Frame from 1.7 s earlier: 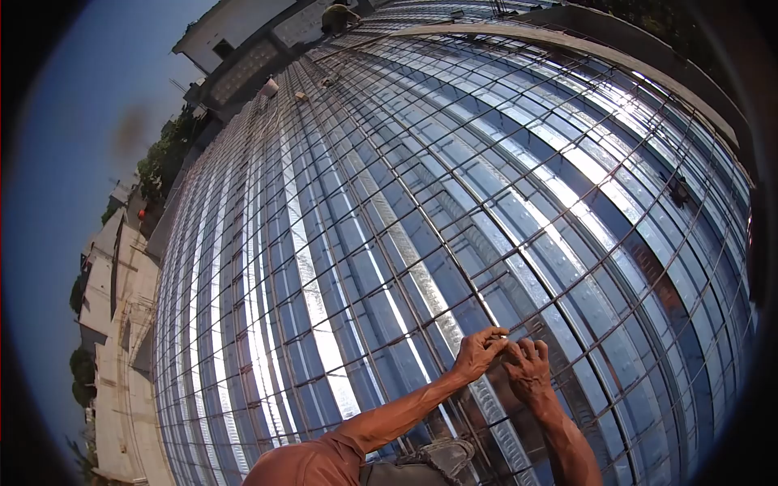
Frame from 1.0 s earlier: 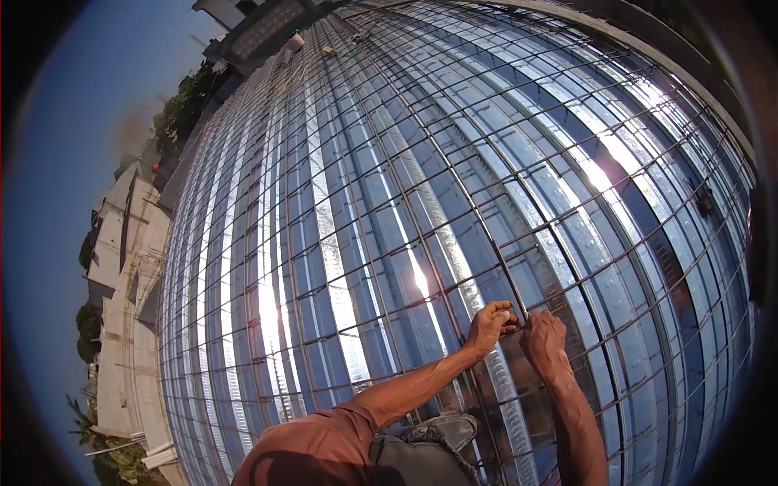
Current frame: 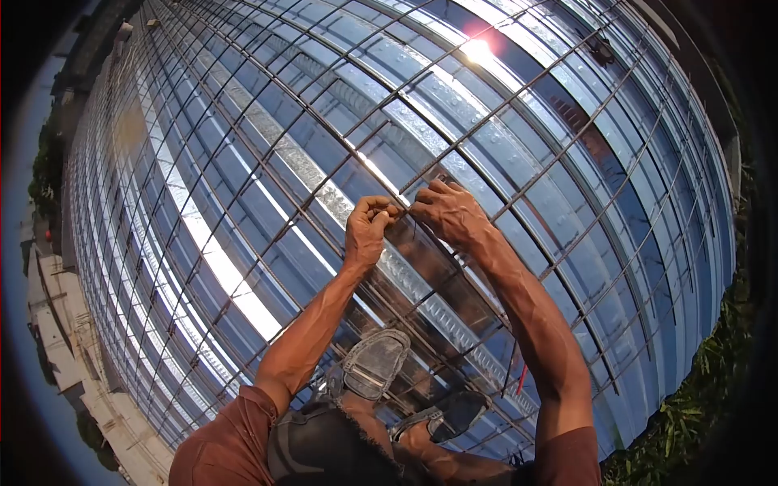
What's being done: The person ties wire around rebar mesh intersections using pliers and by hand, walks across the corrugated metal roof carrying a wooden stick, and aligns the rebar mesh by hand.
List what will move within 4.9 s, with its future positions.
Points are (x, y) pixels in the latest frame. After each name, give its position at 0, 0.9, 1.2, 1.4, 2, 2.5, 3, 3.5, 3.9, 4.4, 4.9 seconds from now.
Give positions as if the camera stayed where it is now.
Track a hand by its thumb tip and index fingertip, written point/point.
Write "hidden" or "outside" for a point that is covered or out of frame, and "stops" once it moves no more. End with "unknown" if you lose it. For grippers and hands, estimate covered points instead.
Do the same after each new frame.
red-handled pliers: (515, 362) (515, 362) (523, 354) (529, 336) (455, 188) (448, 190) (436, 179) (426, 189) (474, 235) (482, 224) (489, 213)
left hand: (386, 211)/(388, 201) (402, 197)/(409, 201) (401, 194)/(407, 204) (401, 195)/(407, 205) (401, 195)/(407, 206) (403, 196)/(408, 208) (400, 193)/(404, 210) (398, 195)/(405, 208) (472, 242)/(484, 201) (469, 227)/(473, 211) (493, 217)/(484, 204)
right hand: (423, 216)/(417, 214) (541, 373)/(555, 365) (513, 382)/(526, 374) (534, 377)/(534, 372) (494, 195)/(487, 202) (485, 183)/(477, 195) (468, 161)/(458, 182) (442, 167)/(446, 171) (496, 236)/(493, 241) (476, 183)/(470, 157) (509, 215)/(514, 220)

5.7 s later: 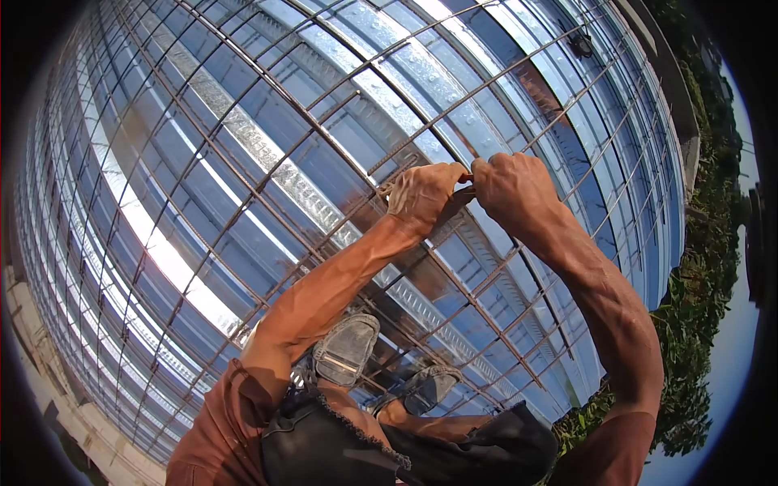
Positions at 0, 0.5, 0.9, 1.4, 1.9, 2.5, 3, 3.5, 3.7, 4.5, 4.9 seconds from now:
red-handled pliers: (462, 185) (453, 188) (456, 184) (460, 180) (442, 210) (415, 318) (421, 316) (432, 317) (461, 313) (472, 299) (472, 299)
left hand: (476, 193)/(459, 179) (450, 209)/(440, 194) (475, 190)/(457, 186) (477, 192)/(459, 180) (421, 138)/(414, 122) (402, 243)/(419, 262) (426, 267)/(424, 242) (450, 269)/(455, 241) (451, 239)/(449, 214) (514, 297)/(507, 273) (451, 254)/(461, 229)
right hand: (484, 182)/(483, 169) (461, 169)/(467, 157) (474, 170)/(479, 151) (488, 187)/(490, 181) (482, 248)/(471, 248) (428, 370)/(417, 325) (438, 378)/(420, 330) (444, 377)/(426, 339) (471, 358)/(451, 335) (594, 360)/(591, 352) (570, 317)/(576, 308)

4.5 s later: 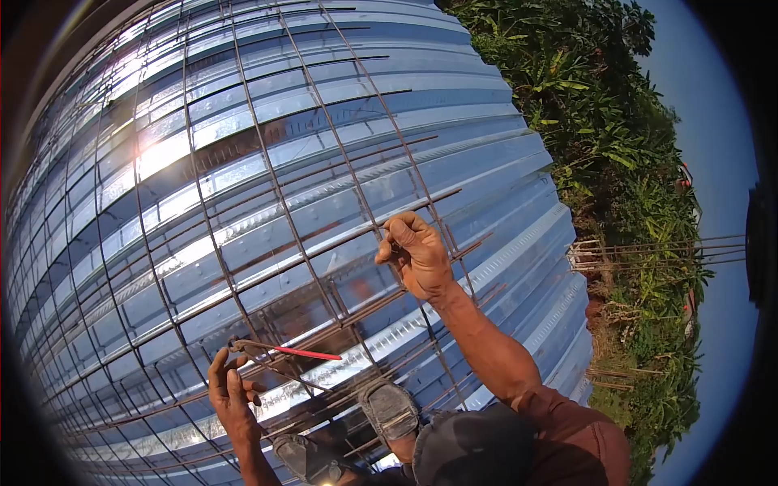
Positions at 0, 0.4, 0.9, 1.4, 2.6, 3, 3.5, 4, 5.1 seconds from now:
left hand: (228, 369)/(224, 350) (219, 374)/(195, 363) (217, 376)/(194, 363) (223, 380)/(201, 363) outside unknown
right hand: (400, 226)/(386, 228) (354, 220)/(354, 200) (303, 246)/(302, 221) (318, 234)/(322, 217) (440, 441)/(428, 417) unknown

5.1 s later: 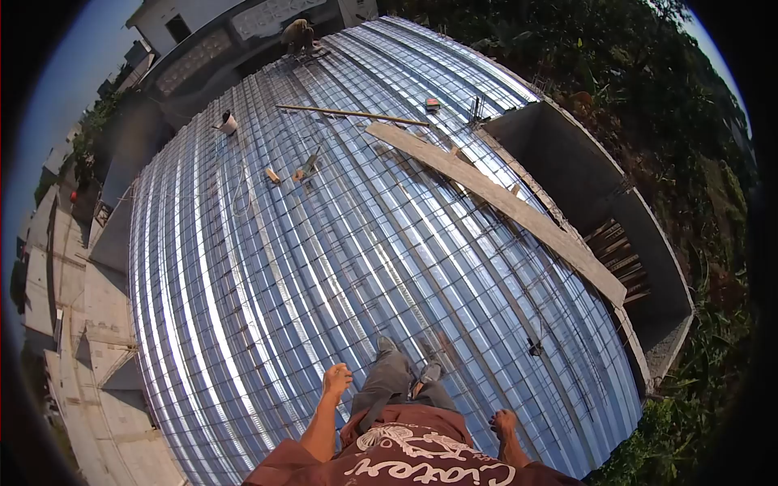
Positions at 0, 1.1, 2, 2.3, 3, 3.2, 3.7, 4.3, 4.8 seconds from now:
left hand: (345, 368)/(346, 365) (314, 247)/(315, 248) (352, 208)/(356, 218) (339, 207)/(344, 216) (265, 124)/(266, 128) (285, 113)/(288, 117) (294, 100)/(297, 102) (300, 59)/(301, 62) (309, 49)/(309, 52)
right hand: (496, 411)/(495, 409) (464, 300)/(464, 305) (486, 117)/(487, 122) (441, 140)/(443, 148) (374, 117)/(376, 124) (371, 112)/(374, 119) (360, 42)/(362, 46) (366, 65)/(367, 69) (376, 19)/(377, 22)

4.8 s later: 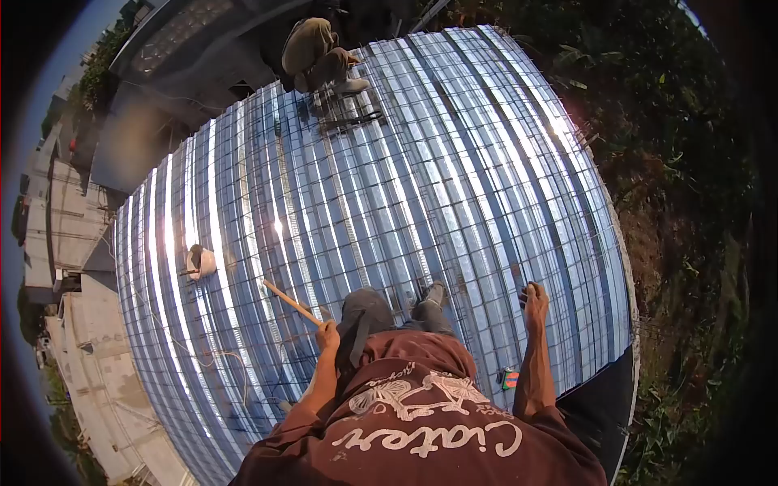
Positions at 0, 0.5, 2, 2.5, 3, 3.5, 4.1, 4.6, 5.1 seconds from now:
left hand: (332, 322)/(333, 322) (353, 291)/(352, 287) (365, 84)/(365, 89) (343, 93)/(343, 98) (386, 124)/(398, 119) (391, 129)/(397, 126) stops
right hand: (530, 286)/(528, 283) (475, 244)/(474, 248) (466, 105)/(468, 112) (380, 165)/(378, 173) (415, 168)/(421, 166) (413, 176)/(416, 178) (412, 182)/(416, 180) stops

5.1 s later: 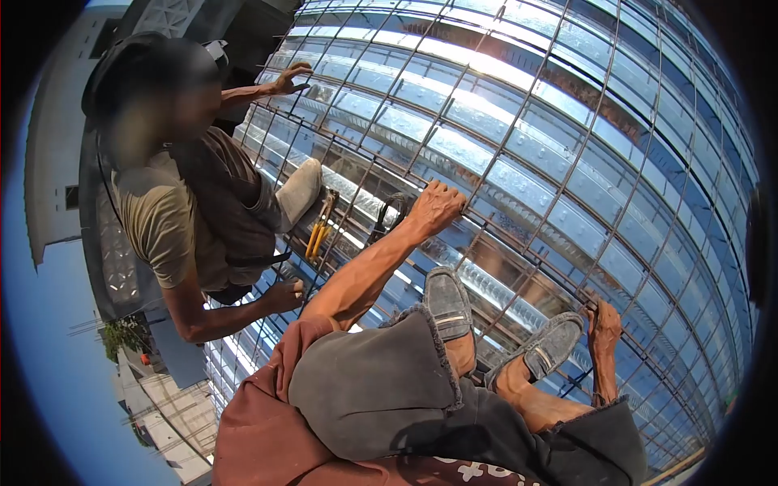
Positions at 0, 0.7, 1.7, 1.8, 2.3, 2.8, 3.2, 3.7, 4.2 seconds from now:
left hand: (457, 212)/(455, 203) (456, 208)/(455, 205) (457, 208)/(451, 207) (456, 208)/(448, 208) (458, 210)/(454, 207) (455, 179)/(450, 161) (461, 138)/(460, 117) (465, 224)/(477, 207) (467, 216)/(470, 211)

